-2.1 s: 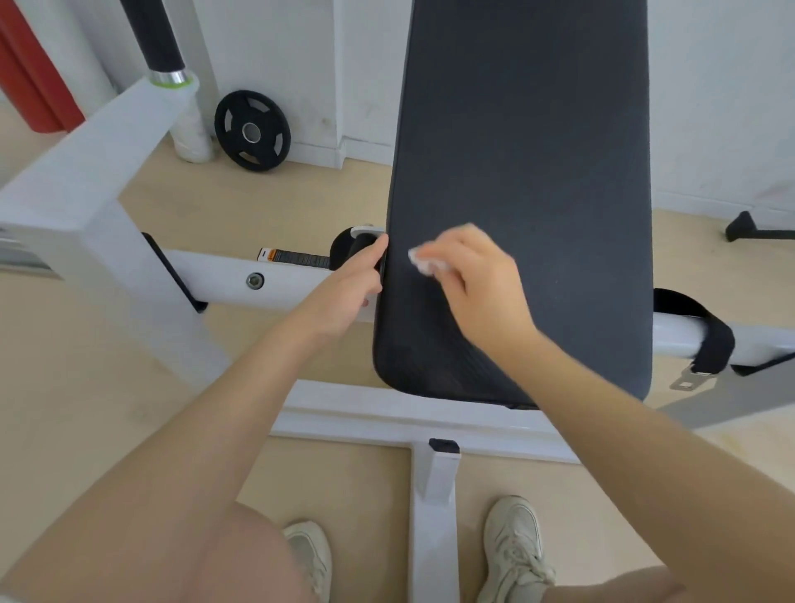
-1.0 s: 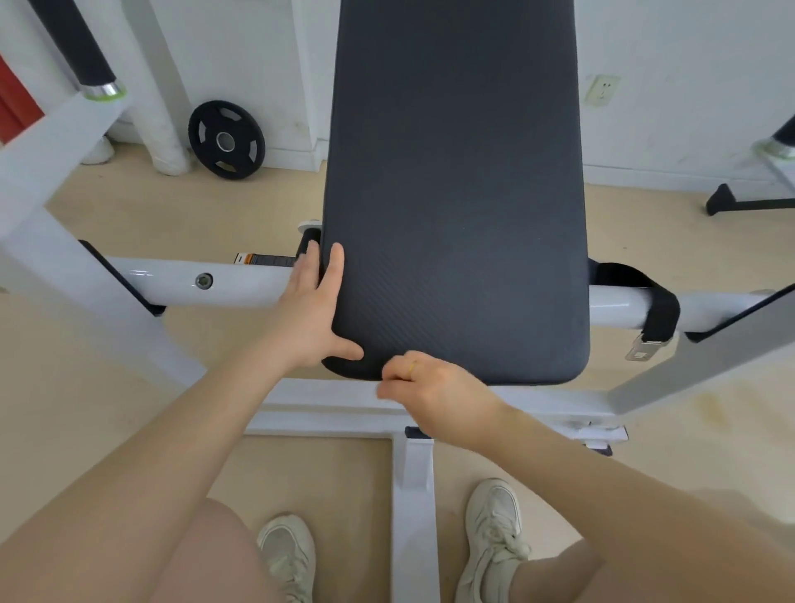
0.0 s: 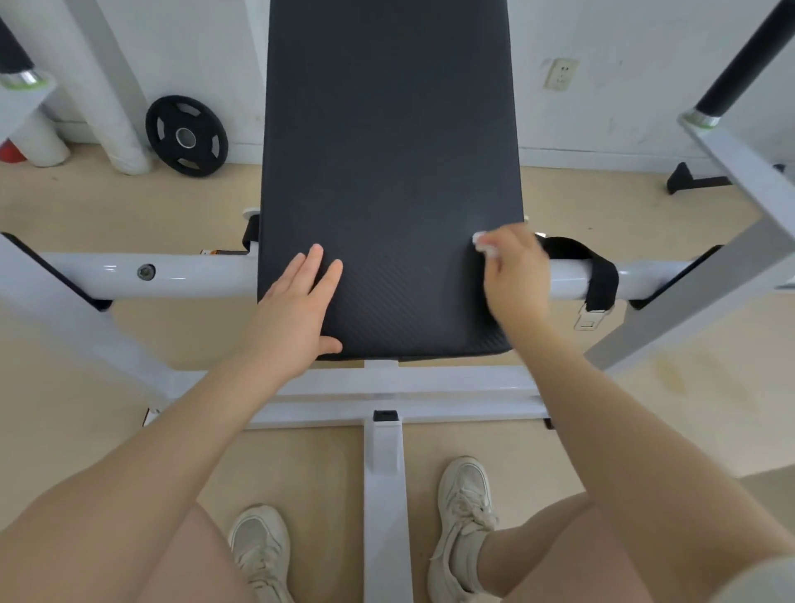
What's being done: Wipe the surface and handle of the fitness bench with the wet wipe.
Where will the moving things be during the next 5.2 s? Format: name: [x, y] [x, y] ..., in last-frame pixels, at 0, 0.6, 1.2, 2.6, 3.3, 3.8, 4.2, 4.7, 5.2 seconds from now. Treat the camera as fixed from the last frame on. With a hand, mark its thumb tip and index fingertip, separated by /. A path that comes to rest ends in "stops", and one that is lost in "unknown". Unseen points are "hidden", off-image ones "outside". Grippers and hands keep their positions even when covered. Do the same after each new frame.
white wet wipe: [483, 244] [463, 314] [407, 160] [249, 128] hidden hidden hidden hidden hidden
left hand: [342, 335]/[336, 251] [339, 341]/[256, 252] [269, 292]/[281, 240] [275, 156]/[284, 156] [264, 156]/[276, 163] [261, 144]/[273, 161] [263, 48]/[263, 71] [283, 50]/[275, 61] outside
right hand: [496, 245]/[479, 244] [474, 319]/[461, 307] [428, 163]/[408, 153] [278, 125]/[270, 126] [289, 119]/[288, 124] [247, 73]/[266, 87] outside outside outside

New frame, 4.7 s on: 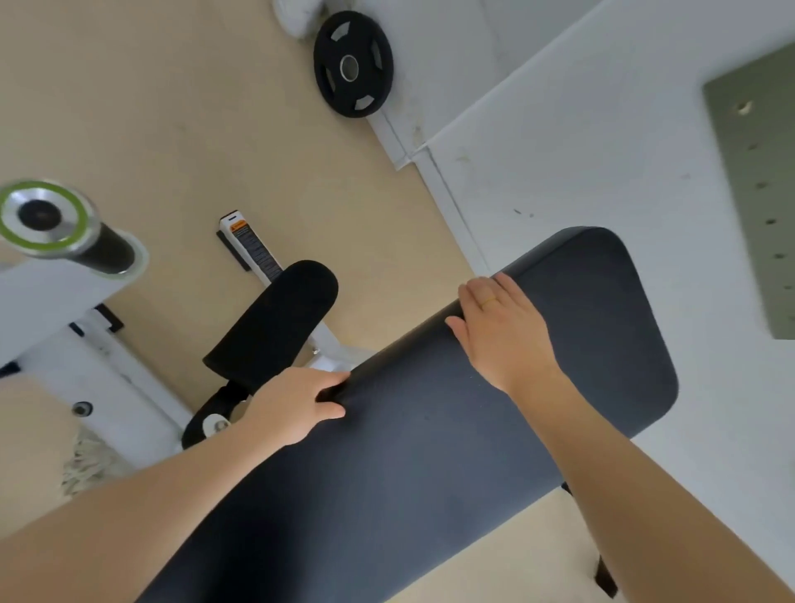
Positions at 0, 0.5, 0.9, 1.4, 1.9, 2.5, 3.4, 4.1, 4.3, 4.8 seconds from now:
white wet wipe: hidden hidden hidden [625, 251] hidden hidden [561, 472] [504, 522] [398, 591] outside
left hand: [348, 399]/[354, 360] [426, 316]/[425, 291] [579, 249]/[581, 217] [576, 248]/[583, 218] [575, 249]/[586, 224] [591, 266]/[623, 228] [462, 525]/[521, 474] [414, 537]/[489, 499] [413, 537]/[492, 502] [371, 588]/[435, 567]
right hand: [452, 312]/[474, 298] [491, 285]/[507, 277] [623, 227]/[604, 236] [636, 262]/[621, 231] [642, 254]/[620, 238] [659, 301]/[640, 290] [565, 470]/[562, 461] [503, 516]/[506, 515] [401, 587]/[398, 578] outside/[389, 595]

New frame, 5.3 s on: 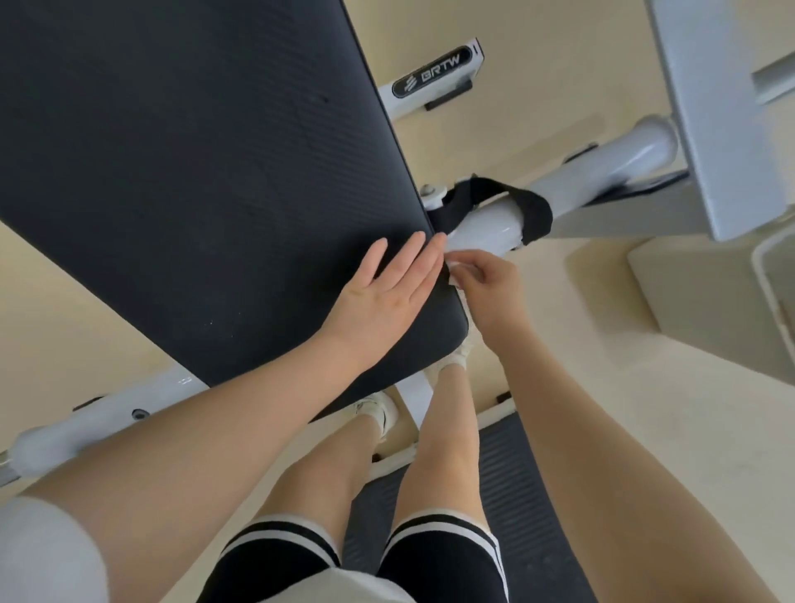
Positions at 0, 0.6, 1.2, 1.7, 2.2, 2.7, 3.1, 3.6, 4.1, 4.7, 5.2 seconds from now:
white wet wipe: [453, 274] [469, 342] [438, 372] [281, 441] [170, 474] outside outside outside outside outside outside
left hand: [397, 304]/[432, 243] [403, 305]/[436, 271] [289, 412]/[235, 398] [238, 468]/[253, 437] [217, 459]/[230, 427] outside/[17, 523] outside outside outside outside outside
right hand: [455, 264]/[441, 257] [467, 334]/[461, 330] [432, 378]/[424, 372] [287, 446]/[270, 439] [192, 388]/[197, 387] outside outside outside outside outside outside

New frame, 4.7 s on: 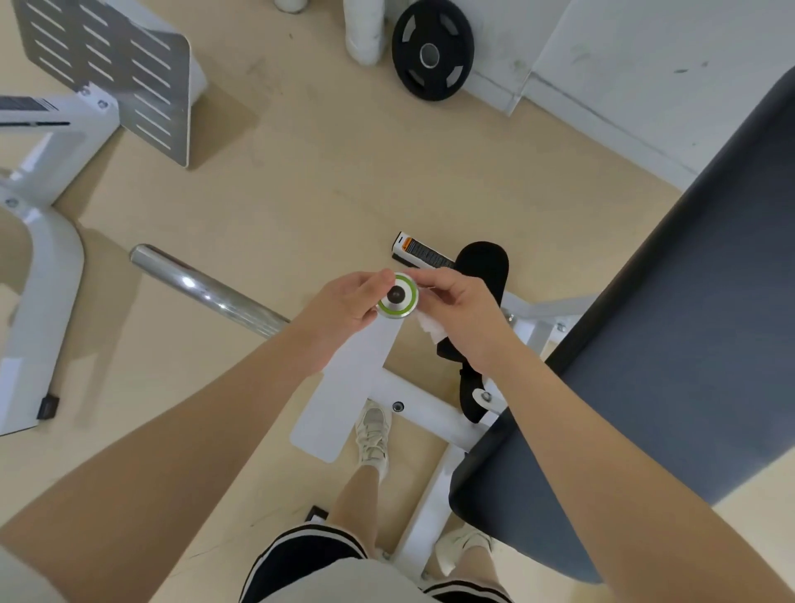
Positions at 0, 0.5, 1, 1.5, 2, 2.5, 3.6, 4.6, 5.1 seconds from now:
white wet wipe: [430, 322] [413, 299] [406, 314] [409, 320] [372, 278] [400, 319] outside outside outside
left hand: [401, 271]/[415, 294] [396, 276]/[399, 285] [402, 275]/[409, 309] [399, 268]/[387, 273] [318, 272]/[347, 286] [312, 283]/[355, 297] outside outside outside
right hand: [412, 296]/[395, 276] [422, 289]/[409, 278] [402, 313]/[403, 308] [410, 295]/[405, 289] [378, 274]/[369, 275] [383, 323]/[384, 318] outside outside outside

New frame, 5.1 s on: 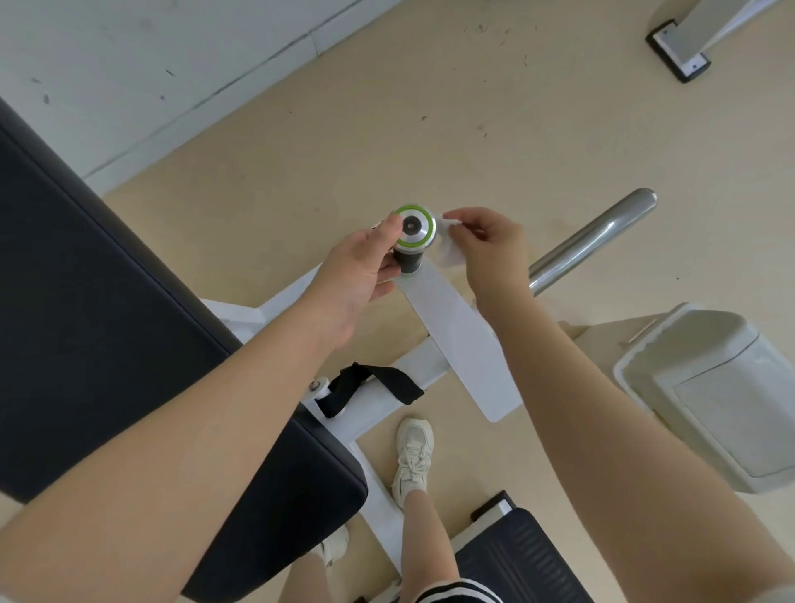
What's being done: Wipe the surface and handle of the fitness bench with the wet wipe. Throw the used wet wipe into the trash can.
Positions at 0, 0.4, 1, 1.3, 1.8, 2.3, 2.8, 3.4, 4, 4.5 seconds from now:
white wet wipe: [448, 241] [441, 208] [415, 268] [420, 198] [406, 174] [375, 266] outside outside outside hidden
left hand: [404, 218]/[419, 237] [402, 219]/[415, 236] [343, 268]/[358, 274] [345, 264]/[361, 264] [351, 267]/[366, 268] [298, 334]/[313, 334] outside/[442, 584] outside [736, 386]/[790, 362] [721, 359]/outside
right hand: [455, 229]/[441, 219] [445, 195]/[435, 184] [414, 276]/[402, 265] [424, 211]/[413, 205] [413, 190]/[395, 184] [374, 277]/[376, 264] outside outside outside [725, 427]/[718, 422]

